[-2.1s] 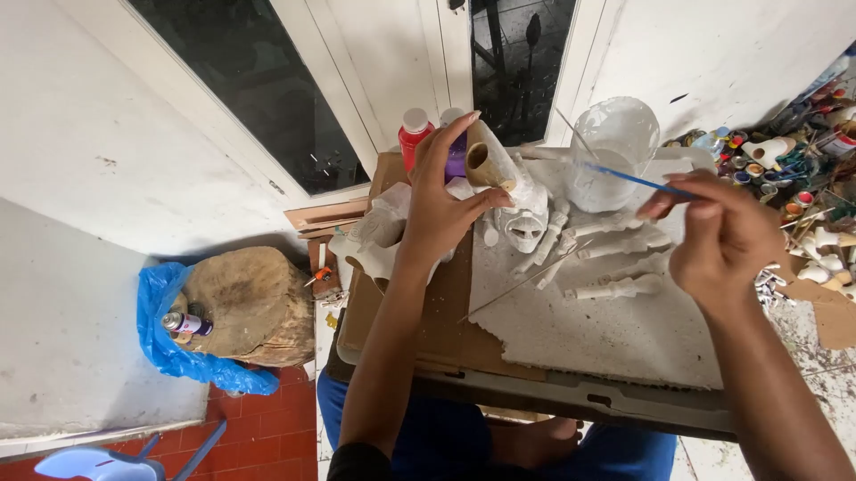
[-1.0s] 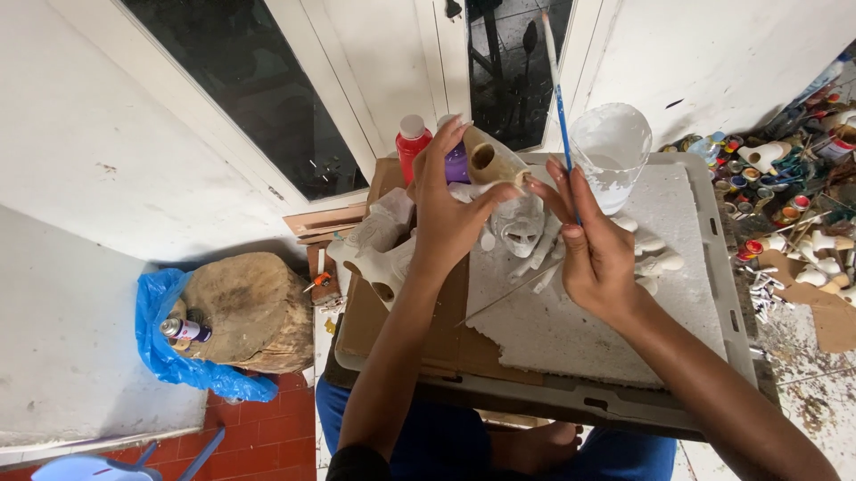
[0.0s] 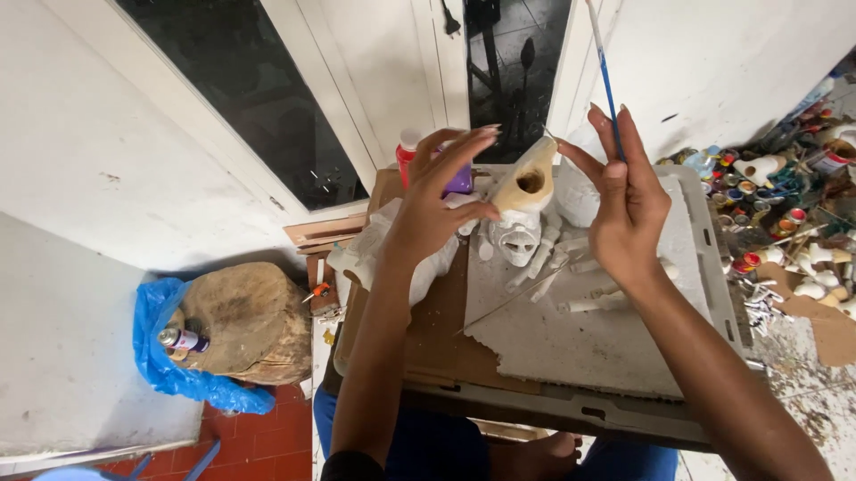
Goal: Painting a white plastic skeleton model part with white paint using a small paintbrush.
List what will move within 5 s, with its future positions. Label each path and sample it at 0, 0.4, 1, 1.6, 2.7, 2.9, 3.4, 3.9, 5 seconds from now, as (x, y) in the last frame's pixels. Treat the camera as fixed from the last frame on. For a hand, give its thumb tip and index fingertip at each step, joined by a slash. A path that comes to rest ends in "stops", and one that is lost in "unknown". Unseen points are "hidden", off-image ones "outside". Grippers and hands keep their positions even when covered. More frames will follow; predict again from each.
blue-handled paintbrush: (605, 69) (594, 78) (663, 64) (628, 166) (651, 169) (682, 160) (621, 178) (613, 180) (604, 198)
white skeleton torso part with round hole: (527, 186) (531, 200) (514, 186) (507, 180) (509, 183) (509, 183) (511, 182) (502, 190) (499, 184)
left hand: (502, 222)/(490, 139) (511, 243)/(517, 140) (517, 237)/(501, 130) (511, 224)/(484, 134) (516, 225)/(485, 138) (516, 225)/(485, 137) (512, 228)/(490, 135) (495, 236)/(489, 141) (493, 230)/(477, 132)
right hand: (618, 165)/(625, 114) (609, 168)/(615, 118) (711, 121)/(696, 94) (640, 152)/(640, 157) (704, 159)/(682, 168) (755, 154)/(717, 163) (726, 183)/(688, 186) (713, 185)/(681, 186) (706, 187)/(668, 195)

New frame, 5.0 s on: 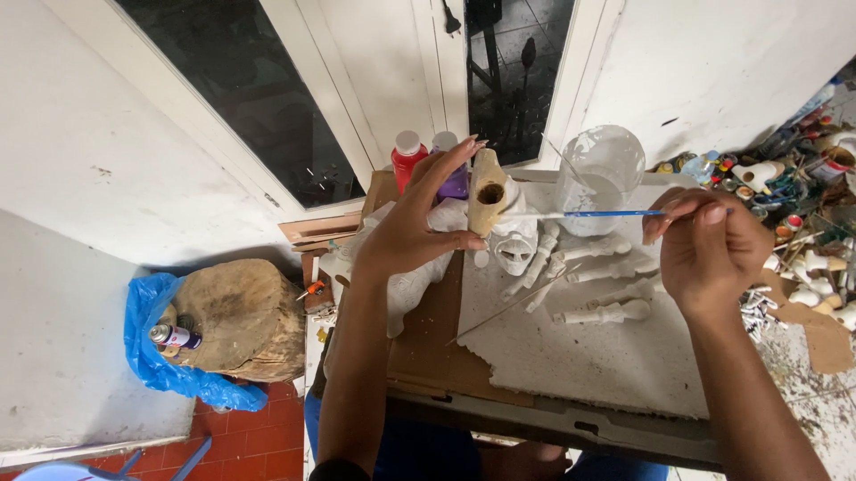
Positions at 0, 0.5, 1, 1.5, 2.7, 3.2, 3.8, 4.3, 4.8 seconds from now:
blue-handled paintbrush: (602, 214) (599, 205) (599, 210) (603, 201) (596, 220) (600, 205) (592, 220) (589, 210) (641, 172)
left hand: (486, 245)/(472, 142) (490, 243)/(460, 138) (490, 241)/(460, 138) (488, 238)/(458, 136) (491, 240)/(458, 137) (487, 237)/(452, 136) (487, 239)/(452, 134) (487, 239)/(453, 135) (491, 242)/(458, 138)
right hand: (708, 208)/(668, 213) (709, 213)/(670, 210) (703, 211)/(670, 211) (707, 208)/(674, 207) (702, 213)/(665, 216) (706, 211)/(671, 210) (696, 218)/(660, 218) (689, 212)/(656, 213) (707, 177)/(678, 189)

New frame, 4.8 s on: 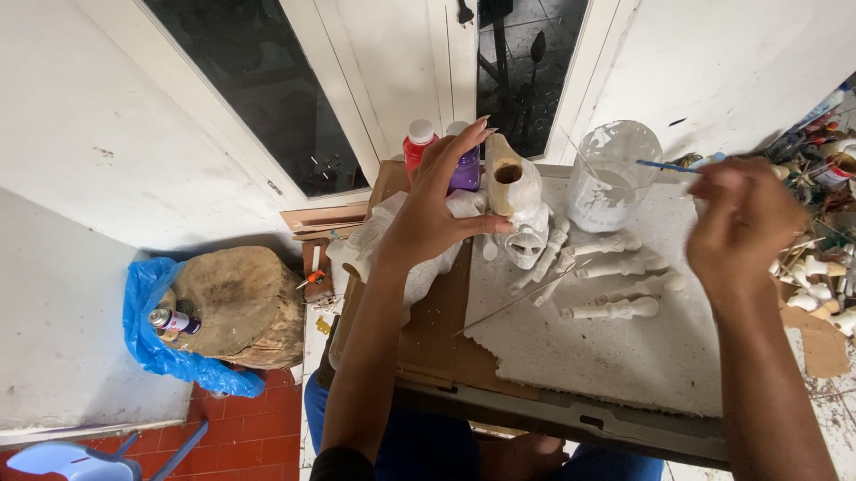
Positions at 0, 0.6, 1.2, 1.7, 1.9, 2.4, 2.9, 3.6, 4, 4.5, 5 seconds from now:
blue-handled paintbrush: (665, 166) (670, 181) (683, 175) (653, 176) (645, 179) (634, 178) (635, 184) (640, 174) (640, 173) (645, 193) (641, 187)
white skeleton torso part with round hole: (511, 180) (520, 179) (521, 191) (527, 209) stops
left hand: (512, 231)/(482, 125) (517, 226)/(494, 124) (512, 243)/(502, 137) (510, 259)/(513, 150) (511, 262)/(514, 150) (512, 261)/(513, 149) (513, 264)/(512, 147) (510, 263)/(511, 146) stops
right hand: (734, 173)/(701, 184) (728, 165)/(704, 181) (756, 164)/(713, 175) (778, 189)/(735, 184) (767, 188)/(723, 185) (742, 186)/(705, 180) (750, 193)/(711, 188) (751, 186)/(712, 181) (751, 185)/(711, 178) (758, 188)/(717, 192) (746, 191)/(708, 192)

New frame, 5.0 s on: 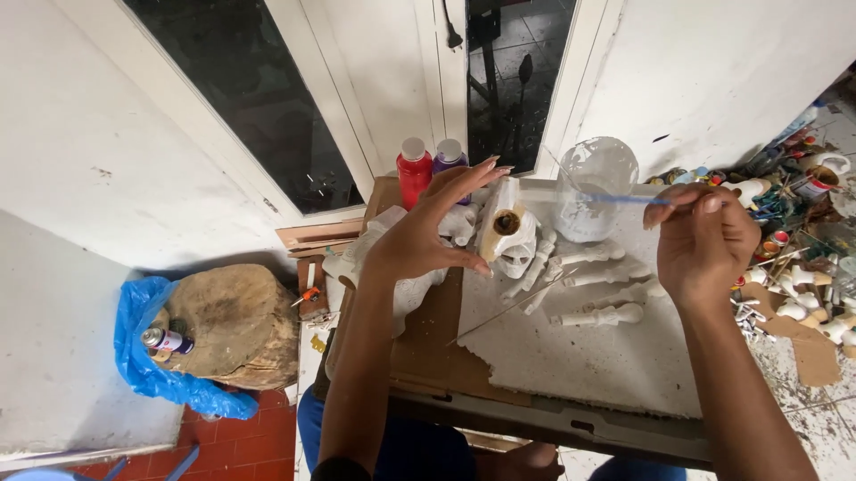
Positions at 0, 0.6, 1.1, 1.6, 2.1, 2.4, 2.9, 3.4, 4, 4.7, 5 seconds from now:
blue-handled paintbrush: (615, 198) (613, 191) (594, 187) (587, 192) (594, 197) (597, 198) (591, 200) (581, 203) (603, 209) (613, 208) (603, 219)
white skeleton torso part with round hole: (507, 223) (504, 221) (493, 216) (491, 210) (493, 209) (493, 208) (494, 208) (494, 211) (495, 212) (496, 212) (494, 204)
left hand: (492, 273)/(490, 159) (489, 266)/(485, 160) (477, 258)/(475, 157) (473, 250)/(472, 152) (476, 250)/(474, 152) (473, 249)/(474, 151) (478, 249)/(475, 149) (478, 253)/(475, 153) (479, 256)/(477, 155) (481, 256)/(479, 154) (484, 251)/(473, 147)
right hand: (708, 200)/(675, 201) (709, 204)/(675, 199) (677, 209)/(648, 198) (662, 207)/(634, 202) (678, 201)/(649, 198) (679, 199)/(651, 197) (674, 203)/(646, 203) (663, 213)/(633, 207) (684, 198)/(651, 206) (694, 199)/(660, 204) (684, 209)/(654, 218)

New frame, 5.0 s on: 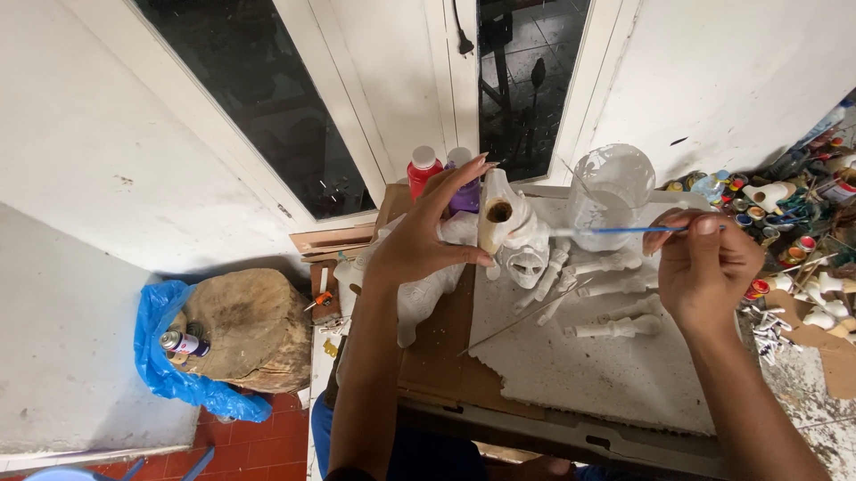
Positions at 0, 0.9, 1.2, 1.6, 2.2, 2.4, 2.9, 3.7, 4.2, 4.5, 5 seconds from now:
blue-handled paintbrush: (618, 230) (615, 231) (631, 216) (711, 186) (659, 183) (654, 198) (666, 194) (704, 167) (628, 218) (630, 229) (633, 220)
white skeleton torso part with round hole: (504, 216) (506, 215) (504, 209) (509, 204) (523, 204) (523, 201) (528, 199) (525, 201) (521, 207) stops
left hand: (494, 263)/(482, 158) (497, 262)/(482, 155) (499, 253)/(479, 153) (513, 248)/(482, 150) (527, 254)/(495, 153) (528, 249)/(496, 150) (534, 244)/(500, 146) (532, 248)/(497, 154) (530, 259)/(495, 159) (527, 257)/(491, 159) (531, 264)/(499, 161)
right hand: (703, 220)/(671, 229) (705, 221)/(679, 225) (716, 218)/(685, 224) (806, 199)/(770, 204) (681, 167)/(669, 175) (689, 176)/(676, 185) (707, 165)/(692, 198) (802, 162)/(763, 180) (729, 212)/(695, 215) (722, 214)/(692, 223) (726, 219)/(696, 222)

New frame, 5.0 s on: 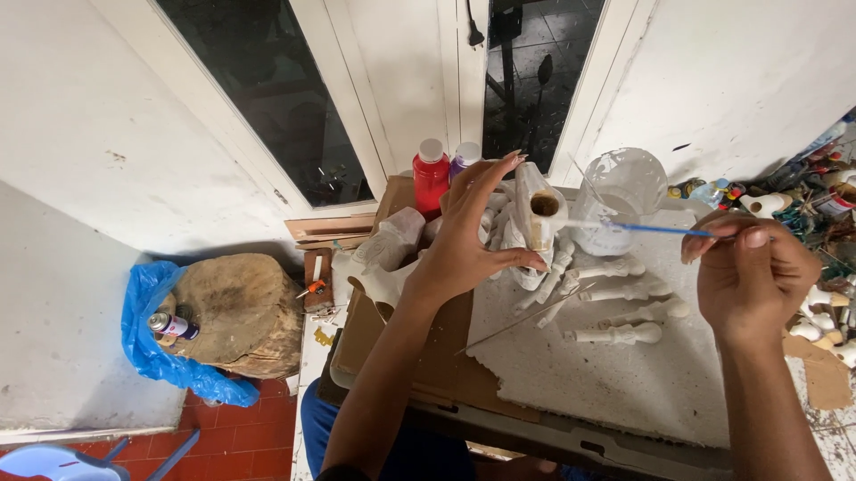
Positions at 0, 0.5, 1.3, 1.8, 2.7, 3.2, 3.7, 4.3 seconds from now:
blue-handled paintbrush: (650, 228) (658, 219) (656, 241) (669, 236) (651, 237) (652, 240) (648, 246) (656, 247)
left hand: (544, 268)/(517, 160) (544, 270)/(516, 161) (542, 268)/(516, 159) (540, 266)/(511, 158) (547, 273)/(518, 163) (531, 261)/(498, 158) (531, 253)/(491, 150) (536, 261)/(498, 157)
right hand: (748, 234)/(715, 235) (767, 221)/(735, 225) (763, 227)/(730, 240) (784, 230)/(747, 239) (749, 243)/(721, 249) (760, 238)/(730, 248) (751, 244)/(725, 254) (757, 254)/(729, 256)

